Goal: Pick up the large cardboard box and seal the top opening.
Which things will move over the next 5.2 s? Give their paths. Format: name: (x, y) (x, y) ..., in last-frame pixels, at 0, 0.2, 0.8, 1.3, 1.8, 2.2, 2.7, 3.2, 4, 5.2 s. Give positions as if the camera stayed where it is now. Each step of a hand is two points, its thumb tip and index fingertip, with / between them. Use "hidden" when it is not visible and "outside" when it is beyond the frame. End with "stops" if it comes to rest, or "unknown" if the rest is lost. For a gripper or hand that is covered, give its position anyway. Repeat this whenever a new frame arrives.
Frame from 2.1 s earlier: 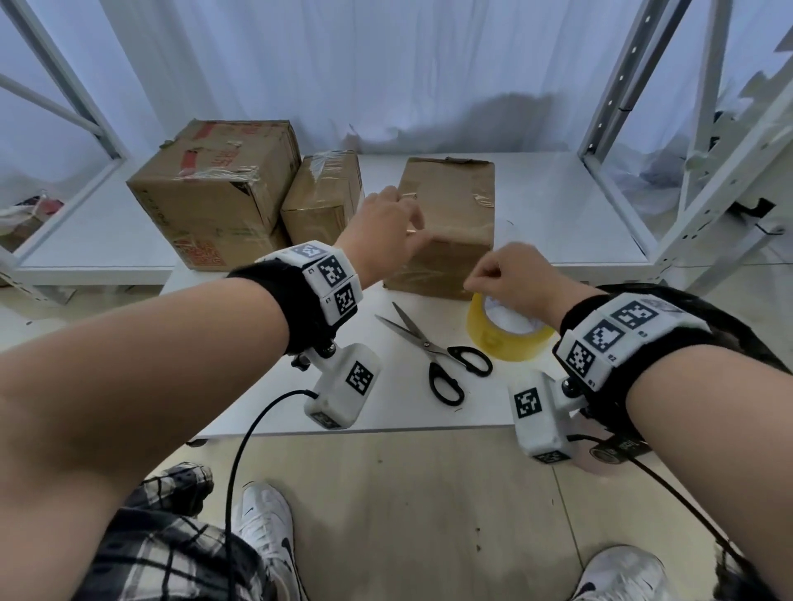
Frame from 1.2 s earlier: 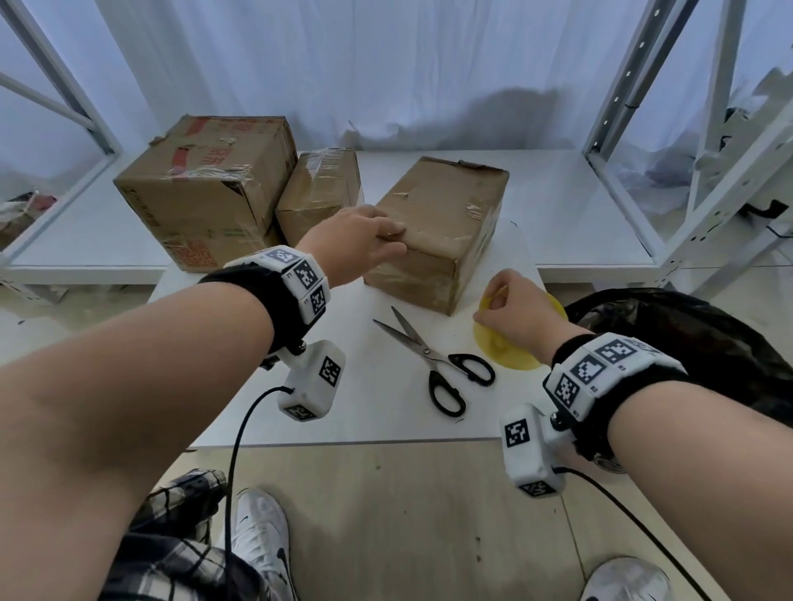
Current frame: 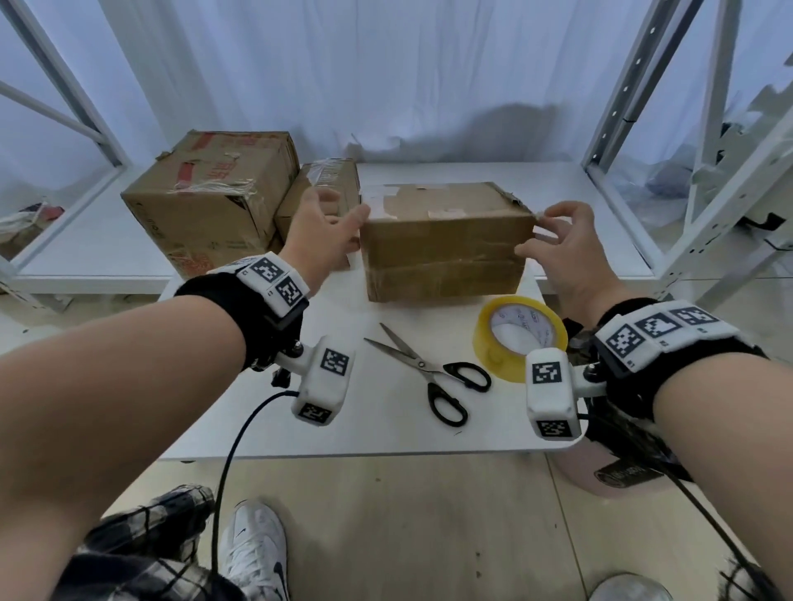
plain brown cardboard box: (446, 240) (454, 235) (446, 220) (442, 238) (449, 237) (440, 216) (456, 206) (432, 248) stops
left hand: (367, 201)/(345, 199) (384, 194)/(374, 194) (382, 208)/(380, 200) (377, 210)/(363, 200) (381, 228)/(375, 197) (368, 200)/(355, 206) (382, 196)/(368, 199) (396, 242)/(396, 229) (400, 255)/(390, 240) (389, 245)/(380, 250)
right hand: (518, 245)/(547, 214) (519, 242)/(548, 213) (516, 198)/(524, 205) (505, 209)/(495, 201) (510, 240)/(507, 234) (503, 169)/(512, 149) (457, 239)/(467, 254) (473, 222)/(479, 243) (413, 251)/(415, 250) (416, 246)/(426, 246)

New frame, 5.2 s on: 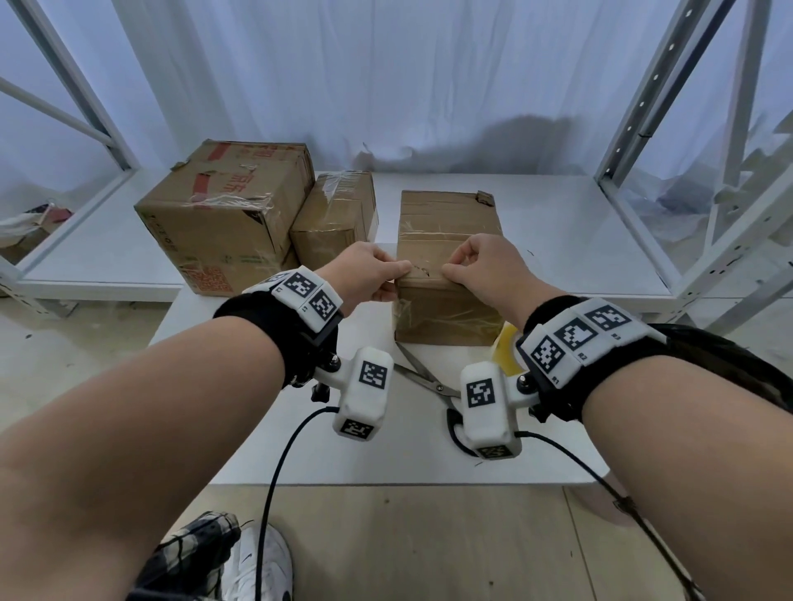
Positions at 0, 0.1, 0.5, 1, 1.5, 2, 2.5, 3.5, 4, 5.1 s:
yellow tape roll: (520, 353) (520, 353) (520, 353) (520, 353) (520, 353) (520, 353) (520, 353) (579, 398) (472, 415) (482, 290)
left hand: (410, 264)/(400, 269) (410, 265)/(398, 268) (442, 267)/(408, 262) (447, 276)/(454, 268) (446, 277)/(451, 273) (421, 266)/(420, 260) (407, 263)/(394, 268) (531, 378)/(539, 366) (465, 300)/(444, 314) (442, 233)/(451, 244)
right hand: (438, 266)/(448, 267) (444, 266)/(456, 269) (450, 272)/(439, 272) (458, 283)/(452, 277) (459, 284)/(448, 274) (458, 287)/(453, 280) (470, 295)/(453, 265) (569, 348)/(588, 348) (510, 296)/(509, 295) (493, 248)/(494, 240)

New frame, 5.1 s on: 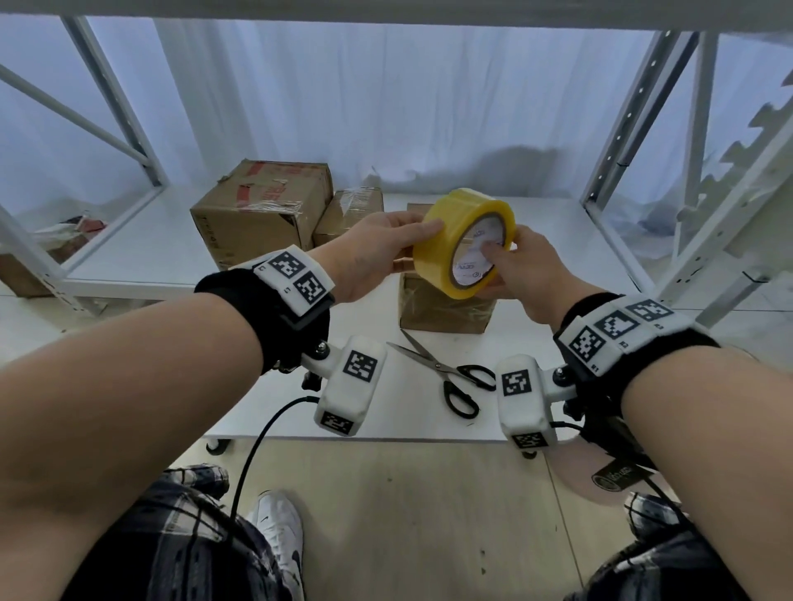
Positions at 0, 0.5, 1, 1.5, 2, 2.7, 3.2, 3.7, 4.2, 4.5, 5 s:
yellow tape roll: (463, 244) (441, 265) (452, 250) (445, 255) (437, 261) (421, 264) (421, 264) (418, 250) (419, 254) (421, 252) (417, 261)
left hand: (440, 226)/(447, 234) (445, 221)/(449, 236) (434, 229)/(440, 234) (438, 228)/(441, 235) (457, 218)/(443, 232) (435, 249)/(426, 213) (436, 250)/(433, 209) (429, 234)/(420, 216) (439, 231)/(426, 204) (443, 231)/(430, 200) (412, 181)/(417, 205)
right hand: (480, 242)/(481, 237) (462, 244)/(448, 211) (479, 235)/(470, 208) (468, 242)/(465, 224) (462, 231)/(460, 226) (437, 245)/(442, 226) (430, 251)/(432, 217) (439, 232)/(442, 207) (438, 235)/(438, 212) (438, 233)/(446, 218) (422, 228)/(428, 209)

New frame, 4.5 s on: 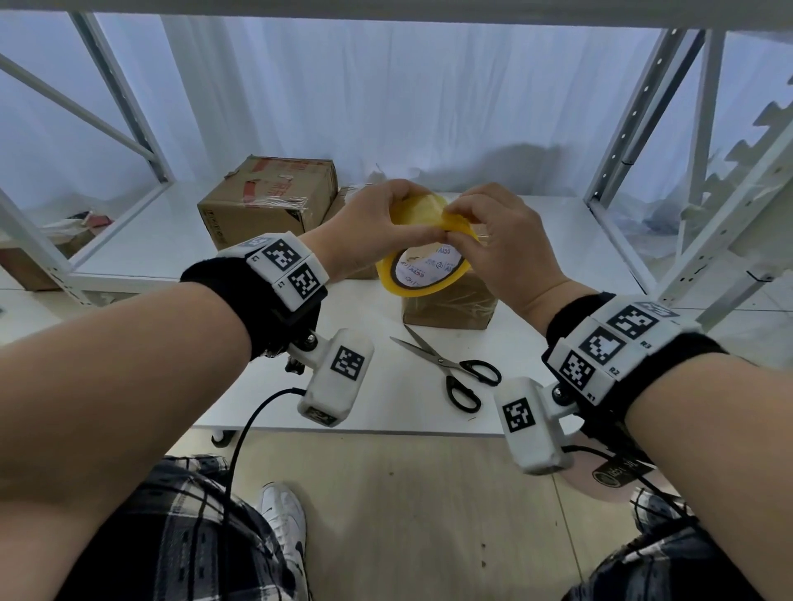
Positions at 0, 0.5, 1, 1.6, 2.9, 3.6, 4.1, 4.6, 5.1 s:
yellow tape roll: (425, 247) (421, 256) (399, 244) (409, 240) (429, 250) stops
left hand: (447, 227)/(434, 195) (417, 176)/(422, 201) (397, 180)/(398, 190) (400, 173)/(403, 185) (417, 183)/(422, 196) (420, 190)/(413, 206) stops
right hand: (442, 229)/(450, 214) (426, 223)/(432, 204) (420, 232)/(424, 204) (423, 222)/(437, 195) (469, 165)/(464, 201) (476, 168)/(458, 203) (479, 173)/(456, 207) (484, 173)/(468, 204) (485, 173)/(467, 205)

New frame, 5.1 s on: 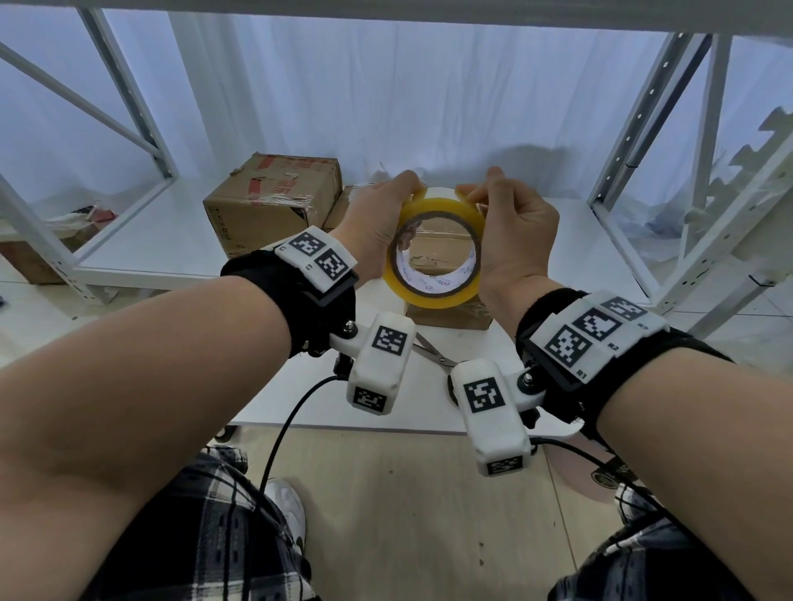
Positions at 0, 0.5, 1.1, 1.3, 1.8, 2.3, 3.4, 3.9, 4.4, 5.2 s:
yellow tape roll: (435, 249) (402, 247) (407, 245) (406, 244) (396, 258) (388, 276) (402, 254) (409, 249) (456, 239) (411, 272)
left hand: (422, 186)/(416, 206) (392, 184)/(385, 202) (390, 187)/(385, 207) (388, 188)/(386, 206) (392, 195)/(386, 210) (403, 213)/(397, 222) (389, 196)/(383, 213) (386, 177)/(397, 207) (452, 263)/(440, 256) (437, 246)/(418, 258)
right hand: (490, 174)/(472, 205) (442, 204)/(427, 196) (430, 215)/(443, 211) (429, 214)/(439, 205) (441, 230)/(434, 230) (438, 252)/(444, 264) (446, 222)/(432, 204) (451, 196)/(447, 206) (493, 197)/(487, 204) (479, 214)/(492, 212)

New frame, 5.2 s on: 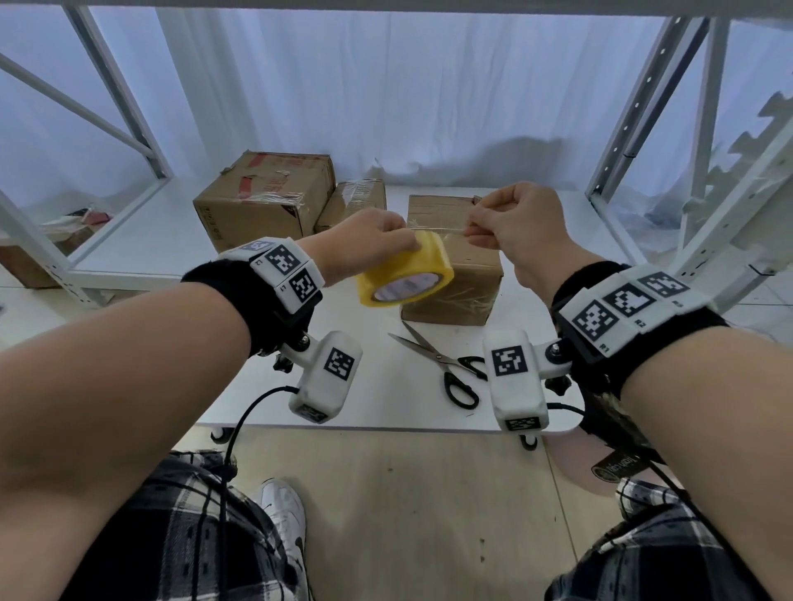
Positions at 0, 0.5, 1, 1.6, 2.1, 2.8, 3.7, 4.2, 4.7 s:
yellow tape roll: (404, 269) (386, 286) (399, 280) (398, 274) (406, 267) (386, 280) (398, 290) (371, 281) (339, 303)
left hand: (429, 242)/(410, 255) (421, 249)/(416, 244) (421, 259)/(417, 251) (428, 250)/(421, 243) (429, 235)/(441, 228) (428, 255)/(428, 255) (419, 254)/(428, 244) (401, 238)/(405, 235) (385, 268)/(381, 271)
right hand: (472, 208)/(484, 206) (491, 175)/(503, 169) (540, 175)/(547, 168) (444, 224)/(453, 233) (455, 209)/(470, 179) (415, 251)/(419, 245) (456, 227)/(460, 238) (465, 209)/(463, 218) (444, 269)/(453, 278)

